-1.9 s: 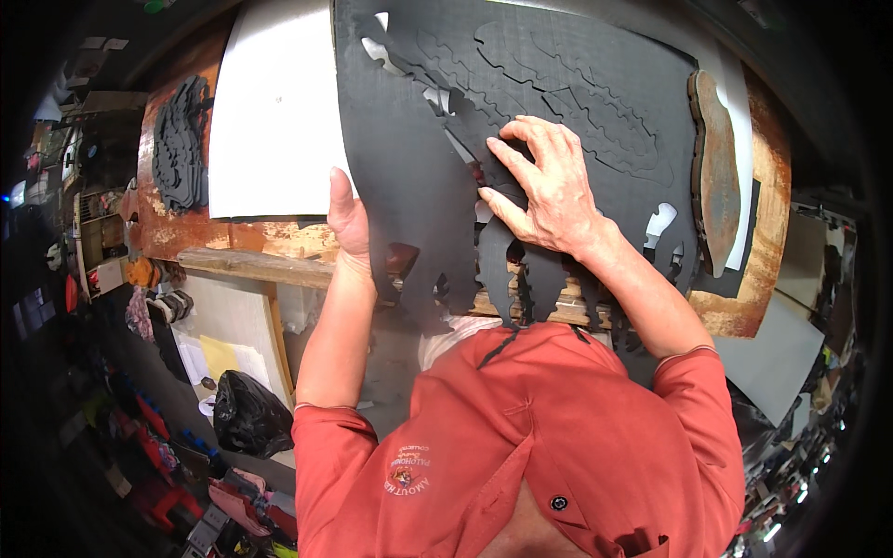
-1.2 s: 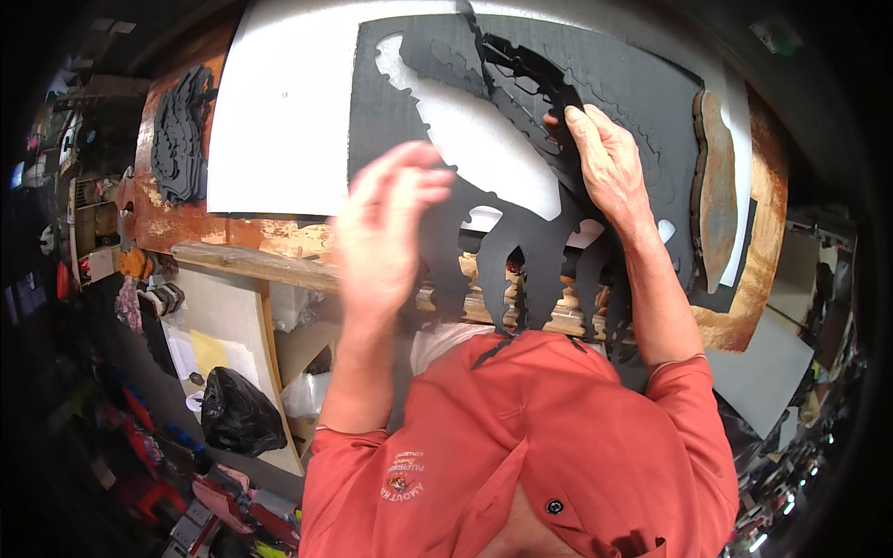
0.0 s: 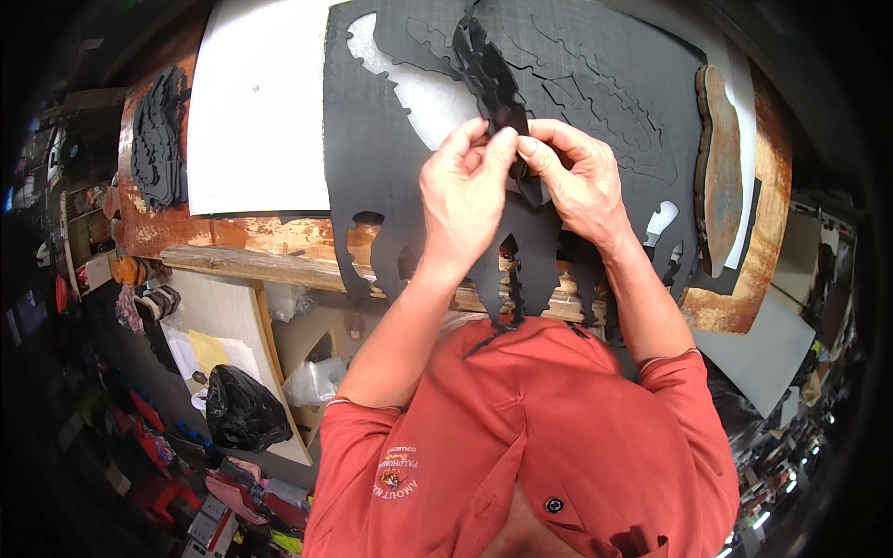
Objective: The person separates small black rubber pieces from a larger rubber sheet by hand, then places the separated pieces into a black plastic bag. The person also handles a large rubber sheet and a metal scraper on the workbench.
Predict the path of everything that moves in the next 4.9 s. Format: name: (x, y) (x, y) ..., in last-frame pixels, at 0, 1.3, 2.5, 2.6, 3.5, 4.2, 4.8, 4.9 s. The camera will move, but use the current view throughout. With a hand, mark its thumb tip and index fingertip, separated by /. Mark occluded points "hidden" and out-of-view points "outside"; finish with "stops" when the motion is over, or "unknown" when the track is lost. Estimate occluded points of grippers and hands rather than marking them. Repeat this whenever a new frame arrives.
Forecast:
notched black rubber outline pieces: (488, 91) (452, 95) (470, 127) (473, 129) (481, 100) (474, 110) (561, 101) (562, 94)
bunch of black rubber offcuts: (500, 84) (496, 108) (580, 89) (600, 105) (625, 88) (613, 84) (612, 87) (586, 97)
left hand: (509, 138)/(500, 123) (468, 129)/(487, 122) (531, 187)/(536, 185) (546, 183)/(544, 180) (569, 140)/(577, 138) (593, 170)/(567, 137) (568, 146)/(577, 162) (576, 144)/(587, 160)
right hand: (521, 144)/(510, 134) (496, 137)/(498, 113) (632, 158)/(632, 136) (629, 161)/(628, 137) (611, 167)/(620, 142) (634, 129)/(620, 153) (618, 141)/(625, 133) (590, 156)/(605, 134)

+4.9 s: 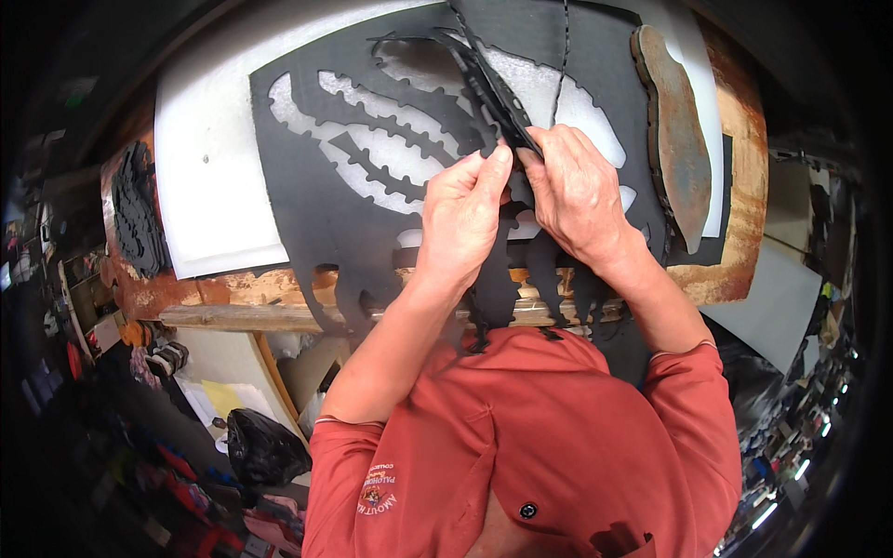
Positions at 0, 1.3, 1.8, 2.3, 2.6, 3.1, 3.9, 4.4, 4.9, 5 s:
notched black rubber outline pieces: (472, 105) (381, 131) (426, 153) (419, 218) (420, 228) (401, 255) (60, 326) (119, 219) (121, 212) (121, 212)
bunch of black rubber offcuts: (505, 98) (812, 127) hidden hidden hidden hidden hidden hidden hidden hidden
left hand: (500, 151)/(518, 164) (400, 157)/(433, 158) (459, 228)/(481, 211) (415, 251)/(453, 232) (425, 260)/(447, 244) (450, 347)/(426, 302) (98, 285)/(94, 262) (132, 218)/(135, 218) (141, 204)/(137, 199) (216, 183)/(196, 167)
right hand: (522, 159)/(531, 132) (808, 128)/(800, 126) (501, 254)/(494, 224) (508, 258)/(514, 209) (492, 278)/(491, 232) (468, 348)/(460, 321) (388, 198)/(377, 197) (389, 200)/(376, 199) (365, 216)/(361, 211) (414, 200)/(411, 185)

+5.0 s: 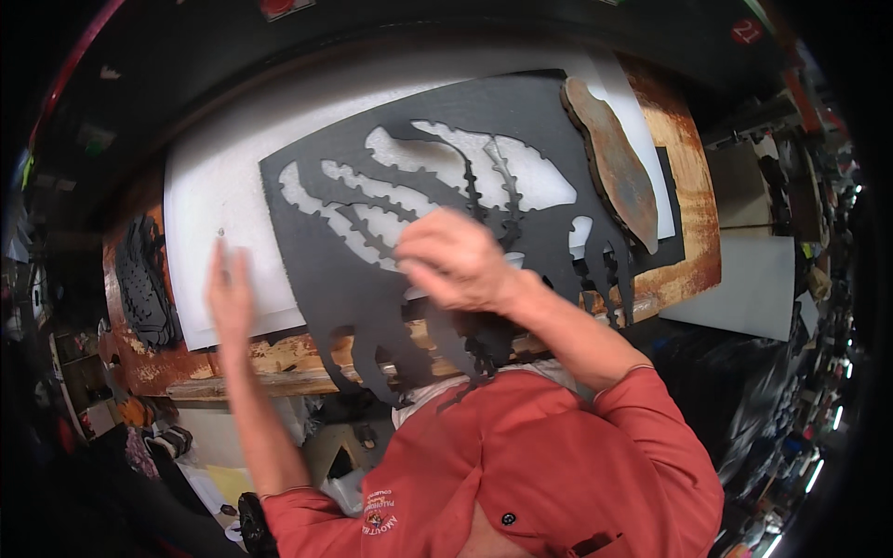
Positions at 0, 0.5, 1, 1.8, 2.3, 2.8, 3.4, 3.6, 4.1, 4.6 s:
black rubber sheet with cut-outs: (453, 202) (439, 233) (423, 261) (436, 268) (491, 311) (558, 385) (581, 458) (607, 478) outside (531, 491)
sole-shaped metal cutting die: (614, 160) (597, 135) (638, 150) (654, 183) (654, 183) (654, 183) (654, 183) (654, 183) (654, 183) hidden
left hand: (234, 259)/(212, 245) (307, 279)/(271, 264) (281, 340)/(250, 339) (265, 248)/(280, 246) (405, 297)/(418, 294) (566, 419)/(578, 402) (657, 453)/(652, 444) (685, 484)/(684, 475) outside (536, 554)/(535, 551)
right hand: (424, 258)/(421, 245) (595, 182)/(617, 135) (626, 187)/(649, 151) (598, 289)/(605, 270) (578, 416)/(582, 407) (566, 498)/(574, 488) (563, 533)/(542, 534) (587, 555)/(576, 552) outside (429, 537)/(429, 538)

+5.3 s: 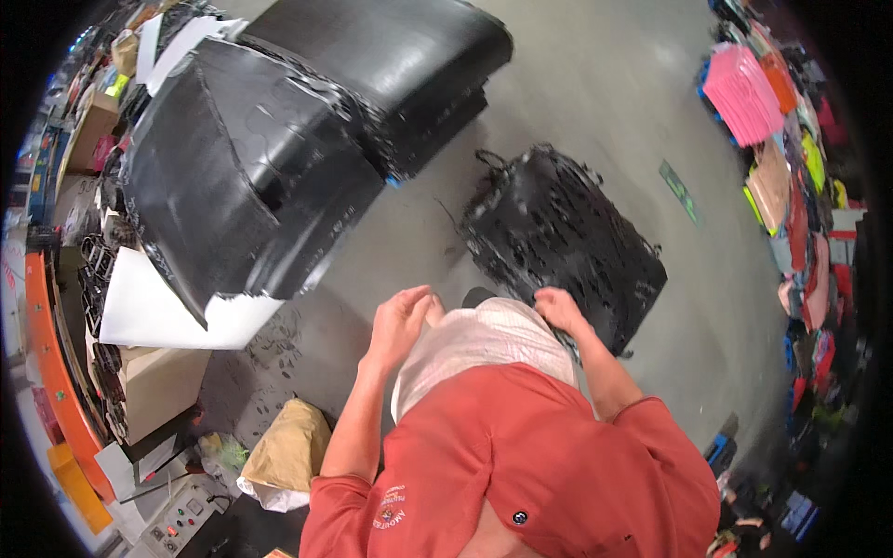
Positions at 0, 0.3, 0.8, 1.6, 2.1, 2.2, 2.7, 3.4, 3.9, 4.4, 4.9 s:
large plain black rubber sheet: (384, 49) (384, 49) (361, 31) (333, 6) (229, 103) (233, 138) (238, 163) (200, 169) (189, 405) outside outside
left hand: (428, 299)/(427, 288) (310, 183)/(308, 175) (280, 128)/(253, 117) (288, 122)/(258, 117) (241, 163)/(251, 167) (215, 218)/(236, 208) (224, 250)/(233, 254) (209, 245)/(209, 253) (276, 451)/(265, 457) outside outside
right hand: (540, 302)/(539, 295) (504, 173)/(504, 171) (473, 38)/(493, 30) (431, 4)/(441, 13) (211, 197)/(231, 192) (231, 243)/(254, 226) (311, 103)/(326, 76) (284, 99)/(303, 94) (202, 302)/(201, 295) (315, 552)/(313, 547) outside

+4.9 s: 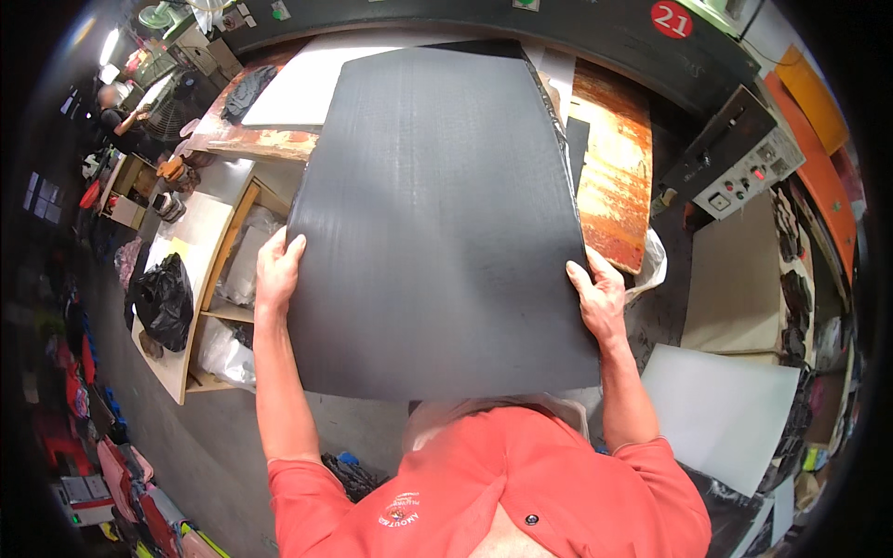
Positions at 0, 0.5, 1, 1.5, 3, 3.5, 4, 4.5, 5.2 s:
sole-shaped metal cutting die: hidden (535, 100) (535, 100) (545, 118) (488, 89) (477, 84) (376, 58) (355, 57) (343, 78)
large plain black rubber sheet: (440, 223) (421, 135) (440, 118) (431, 113) (421, 116) (419, 110) (431, 103) stops
worn wooden sliding press table: (307, 144) (307, 144) (307, 144) (307, 144) (307, 144) (307, 144) (307, 144) (307, 144) (334, 137)
left hand: (303, 239)/(309, 227) (328, 90)/(328, 84) (419, 118)/(424, 94) (414, 112)/(425, 86) (366, 96)/(368, 76) (359, 99)/(360, 78) (342, 100)/(344, 78) (341, 100)/(345, 79) (334, 156)/(328, 157)
right hand: (569, 268)/(567, 243) (514, 131)/(518, 124) (511, 96)/(529, 84) (529, 165)/(571, 137) (488, 132)/(515, 101) (476, 121)/(510, 100) (371, 103)/(399, 79) (352, 93)/(377, 70) (411, 78)/(416, 77)

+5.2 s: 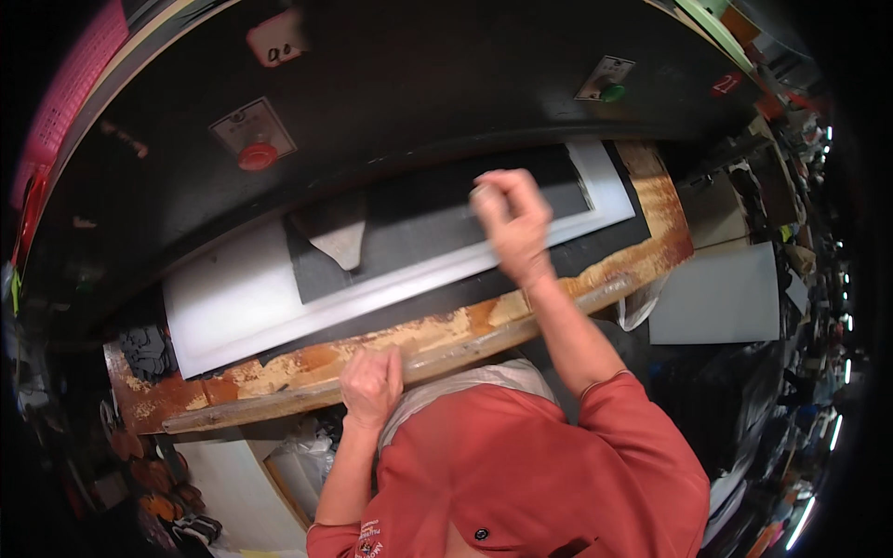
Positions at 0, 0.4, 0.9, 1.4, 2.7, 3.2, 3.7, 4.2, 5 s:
sole-shaped metal cutting die: (335, 230) hidden hidden hidden (326, 153) (358, 167) (360, 163) (379, 188) hidden
worn wooden sliding press table: (426, 342) (411, 294) (351, 310) (343, 315) (375, 352) (375, 352) (375, 352) (409, 328) (424, 303)
left hand: (394, 349)/(391, 357) (387, 329)/(381, 338) (400, 320)/(394, 326) (411, 320)/(406, 333) (317, 256)/(305, 236) (311, 257)/(301, 238) (315, 272)/(307, 252) (377, 339)/(376, 340) (364, 318)/(358, 327)
right hand: (480, 194)/(482, 188) (576, 215)/(577, 222) (542, 262)/(546, 271) (554, 248)/(560, 261) (359, 176)/(362, 150) (387, 223)/(379, 172) (387, 222)/(390, 169) (472, 118)/(474, 112) (499, 243)/(504, 247)

